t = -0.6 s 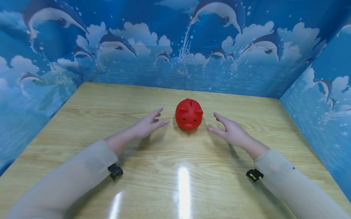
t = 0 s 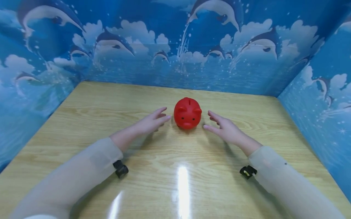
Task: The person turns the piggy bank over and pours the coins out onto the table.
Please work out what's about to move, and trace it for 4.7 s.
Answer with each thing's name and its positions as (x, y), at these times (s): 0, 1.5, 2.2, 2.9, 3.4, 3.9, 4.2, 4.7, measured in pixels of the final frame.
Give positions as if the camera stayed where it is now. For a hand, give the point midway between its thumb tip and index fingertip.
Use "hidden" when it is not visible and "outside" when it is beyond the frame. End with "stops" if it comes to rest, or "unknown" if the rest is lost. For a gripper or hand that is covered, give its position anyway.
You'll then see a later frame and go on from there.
left hand: (168, 111) (182, 110) stops
right hand: (206, 118) (195, 114) (196, 115) (197, 116) (198, 118) (198, 118) stops

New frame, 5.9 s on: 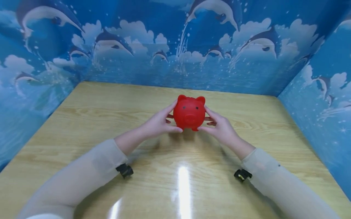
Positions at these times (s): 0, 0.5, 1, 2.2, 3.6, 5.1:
red piggy bank: (189, 113) (189, 113) (190, 112) (189, 113) (189, 119) (188, 122)

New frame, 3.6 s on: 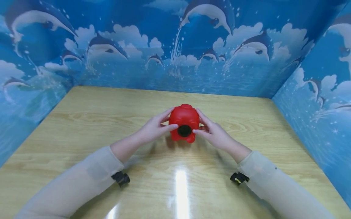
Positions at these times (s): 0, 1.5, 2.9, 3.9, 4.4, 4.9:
left hand: (176, 116) (175, 116) (180, 126) stops
right hand: (194, 119) (193, 119) (193, 118) (188, 121) (184, 127) (182, 126)

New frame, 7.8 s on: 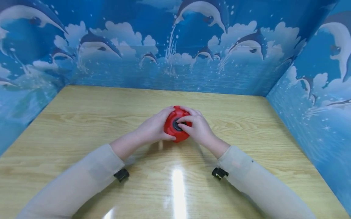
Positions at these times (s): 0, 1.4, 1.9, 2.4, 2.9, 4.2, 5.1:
round black stopper: (179, 125) (179, 125) (179, 125) (180, 126) (180, 125) (181, 126) (190, 126)
right hand: (177, 125) (177, 127) (178, 127) (178, 127) (178, 127) (180, 126) (188, 127)

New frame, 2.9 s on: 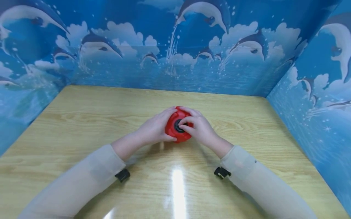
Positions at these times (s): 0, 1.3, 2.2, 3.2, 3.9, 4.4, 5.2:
round black stopper: (180, 125) (182, 126) (191, 126) (204, 126) (209, 126) (212, 125) (217, 125)
right hand: (179, 128) (181, 127) (189, 127) (202, 127) (208, 126) (211, 126) (217, 125)

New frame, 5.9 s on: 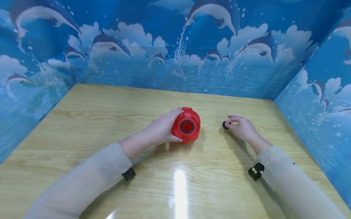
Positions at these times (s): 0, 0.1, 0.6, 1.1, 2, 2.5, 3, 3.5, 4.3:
right hand: (226, 125) (226, 125) (228, 123) (228, 124) (231, 122) (222, 124) (215, 128) (203, 126) (198, 126)

